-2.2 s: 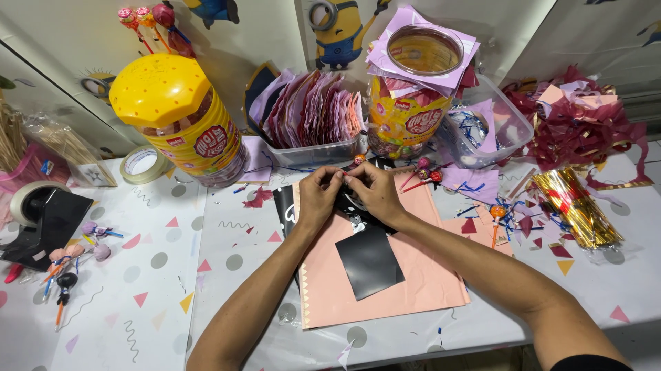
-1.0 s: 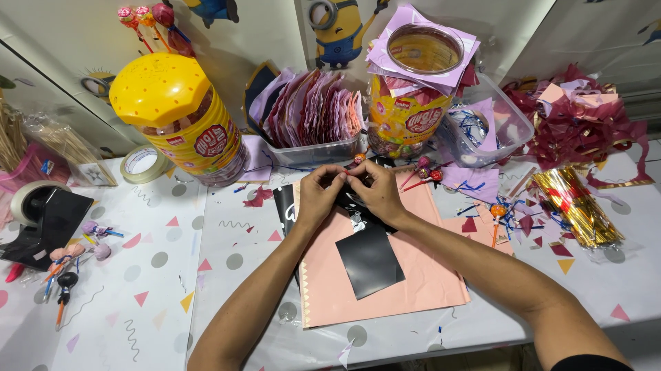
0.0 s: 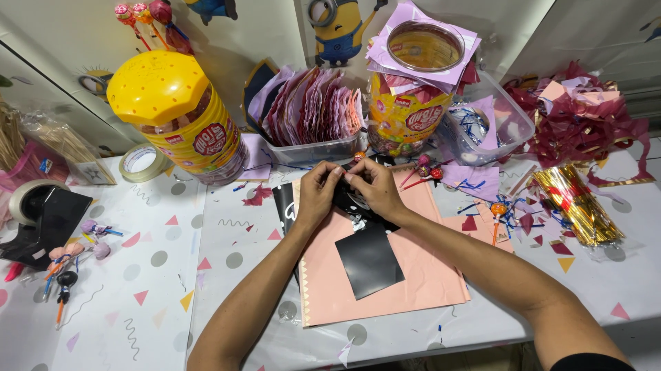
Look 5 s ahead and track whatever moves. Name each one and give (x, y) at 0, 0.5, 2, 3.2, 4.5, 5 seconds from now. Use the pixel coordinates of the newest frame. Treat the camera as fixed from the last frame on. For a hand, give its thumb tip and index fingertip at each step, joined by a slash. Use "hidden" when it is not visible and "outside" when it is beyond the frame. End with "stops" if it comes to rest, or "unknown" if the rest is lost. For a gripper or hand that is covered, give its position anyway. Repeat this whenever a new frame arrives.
black-wrapped lollipop with red stick: (342, 174) (342, 173) (342, 174) (342, 174) (342, 173) (523, 85)
right hand: (347, 175)/(347, 174) (345, 174)/(345, 174) (344, 175)/(338, 180) (344, 176)/(342, 176) (343, 172)/(344, 171) (513, 84)/(513, 84)

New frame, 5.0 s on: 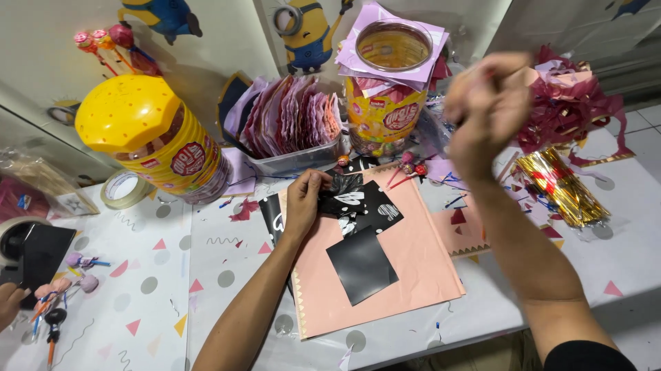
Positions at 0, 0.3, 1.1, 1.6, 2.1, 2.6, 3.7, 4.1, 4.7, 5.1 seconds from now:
black-wrapped lollipop with red stick: (487, 78) hidden hidden (571, 73) (388, 155) (328, 180) (213, 202) (174, 210) stops
black wrapper square with white bow print: (344, 200) (344, 200) (344, 200) (344, 200) (344, 200) (344, 200) (344, 200) (344, 200) (330, 200) (331, 196)
left hand: (318, 173)/(331, 181) (323, 174)/(335, 183) (327, 177)/(333, 177) (328, 176)/(334, 176) (341, 193)/(332, 163) (335, 183)/(326, 173) (186, 231)/(196, 237) (173, 239)/(189, 233) (318, 194)/(312, 175) (312, 191)/(314, 184)
right hand: (478, 79)/(478, 79) (551, 77)/(552, 87) (546, 80)/(545, 89) (556, 86)/(544, 84) (391, 118)/(380, 135) (338, 175)/(338, 168) (337, 169)/(329, 179) (335, 170)/(327, 180) (333, 192)/(325, 179) (334, 193)/(327, 169)

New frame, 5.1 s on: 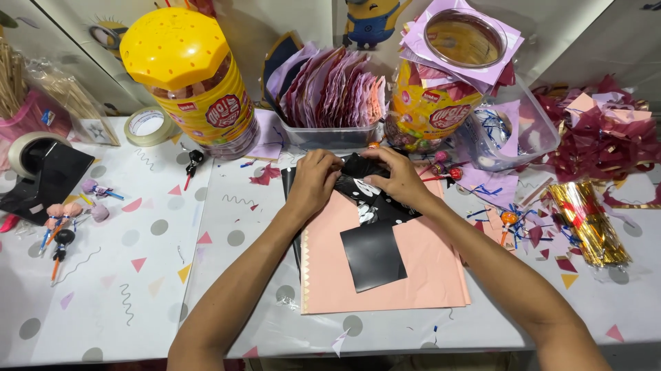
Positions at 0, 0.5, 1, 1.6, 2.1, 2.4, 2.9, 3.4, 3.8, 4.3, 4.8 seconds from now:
black wrapper square with white bow print: (360, 181) (359, 174) (344, 160) (320, 138) (335, 167) (346, 178) (352, 187) (327, 173) stops
black wrapper square with white dots and heart: (389, 210) (389, 210) (389, 210) (389, 210) (389, 210) (385, 200) (461, 137) (426, 148) (400, 106) (393, 95) (383, 97)
left hand: (338, 172)/(342, 165) (342, 166)/(344, 159) (322, 157)/(329, 153) (304, 146)/(311, 150) (324, 155)/(333, 159) (330, 153)/(342, 167) (363, 169)/(365, 156) (389, 152)/(395, 124) (380, 157)/(367, 105) (375, 157)/(358, 107) (372, 156)/(357, 108)
right hand: (363, 179)/(361, 154) (371, 163)/(374, 162) (377, 163)/(369, 153) (379, 180)/(379, 168) (392, 183)/(391, 175) (397, 180)/(396, 174) (449, 146)/(447, 139) (449, 134)/(438, 136) (401, 130)/(396, 102) (396, 118)/(390, 89) (397, 121)/(388, 92)

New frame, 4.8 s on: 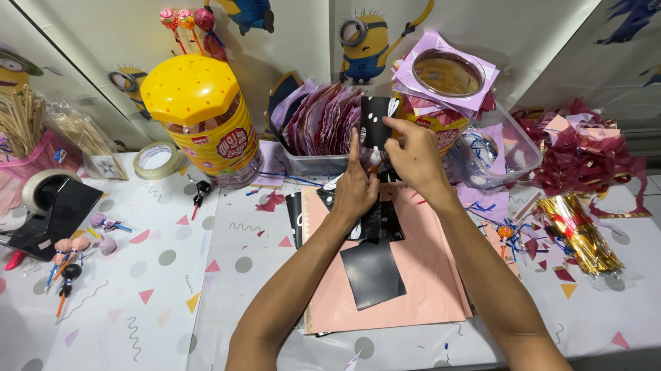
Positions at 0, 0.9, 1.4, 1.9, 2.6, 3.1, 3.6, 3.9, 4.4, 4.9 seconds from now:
black wrapper square with white dots and heart: (377, 123) (378, 138) (367, 129) (373, 122) (371, 124) (368, 123) (370, 119) (368, 123) (364, 128) hidden
right hand: (390, 143)/(381, 118) (389, 141)/(388, 132) (371, 127)/(364, 119) (373, 124)/(370, 121) (371, 129)/(367, 123) (369, 131)/(360, 122) (361, 130)/(377, 102) (362, 131)/(368, 131) (359, 148)/(359, 128) (358, 118)/(361, 133)

